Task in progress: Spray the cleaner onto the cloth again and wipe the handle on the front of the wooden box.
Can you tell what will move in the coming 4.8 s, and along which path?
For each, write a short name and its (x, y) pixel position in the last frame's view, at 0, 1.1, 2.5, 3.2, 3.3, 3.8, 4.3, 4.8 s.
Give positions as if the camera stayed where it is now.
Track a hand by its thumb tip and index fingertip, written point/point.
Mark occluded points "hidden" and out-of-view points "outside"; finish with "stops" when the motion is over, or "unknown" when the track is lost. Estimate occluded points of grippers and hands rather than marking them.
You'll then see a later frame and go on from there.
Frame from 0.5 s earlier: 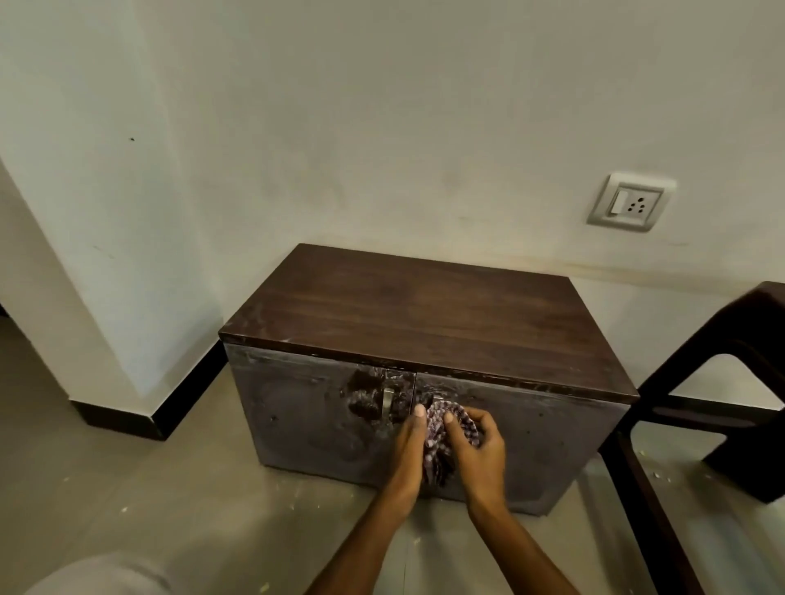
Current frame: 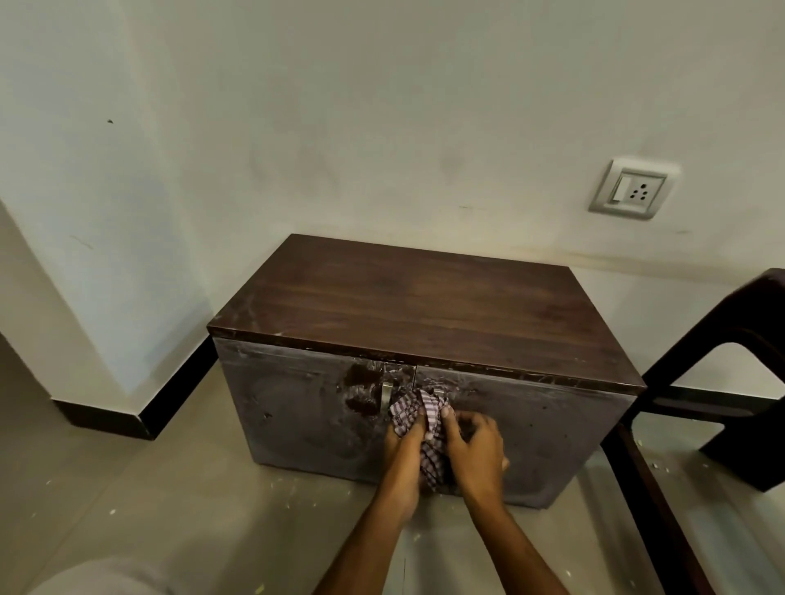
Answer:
checkered cloth: (427, 432) (420, 432) (422, 452) (419, 447) (420, 443) (427, 427) (422, 440) (421, 451)
left hand: (425, 417)/(422, 410) (418, 412)/(422, 413) (419, 433)/(427, 428) (424, 430)/(423, 425) (425, 425)/(427, 419) (429, 399)/(432, 403) (423, 422)/(428, 423) (423, 428)/(410, 432)
right hand: (446, 410)/(451, 414) (441, 410)/(437, 410) (443, 426)/(445, 427) (441, 424)/(441, 428) (442, 420)/(442, 423) (443, 394)/(444, 406) (442, 419)/(444, 421) (439, 425)/(441, 432)

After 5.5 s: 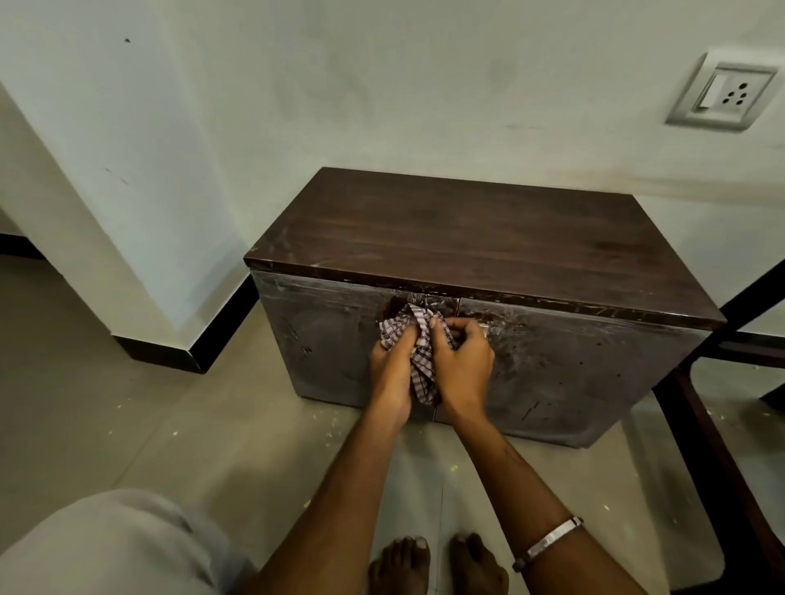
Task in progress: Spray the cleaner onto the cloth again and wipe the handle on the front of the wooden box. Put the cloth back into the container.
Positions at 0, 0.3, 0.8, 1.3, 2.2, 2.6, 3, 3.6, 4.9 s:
checkered cloth: (417, 347) (411, 344) (408, 362) (408, 369) (406, 380) (405, 380) (410, 342) (576, 244) outside
left hand: (417, 328)/(415, 328) (410, 323)/(411, 327) (405, 340)/(416, 344) (405, 354)/(411, 355) (410, 364)/(413, 362) (409, 360)/(409, 357) (413, 322)/(413, 317) (583, 151)/(597, 187) outside
right hand: (438, 319)/(445, 320) (429, 314)/(436, 318) (433, 333)/(436, 335) (433, 346)/(434, 345) (431, 355)/(433, 354) (425, 355)/(428, 353) (434, 314)/(440, 315) (574, 203)/(573, 210) outside

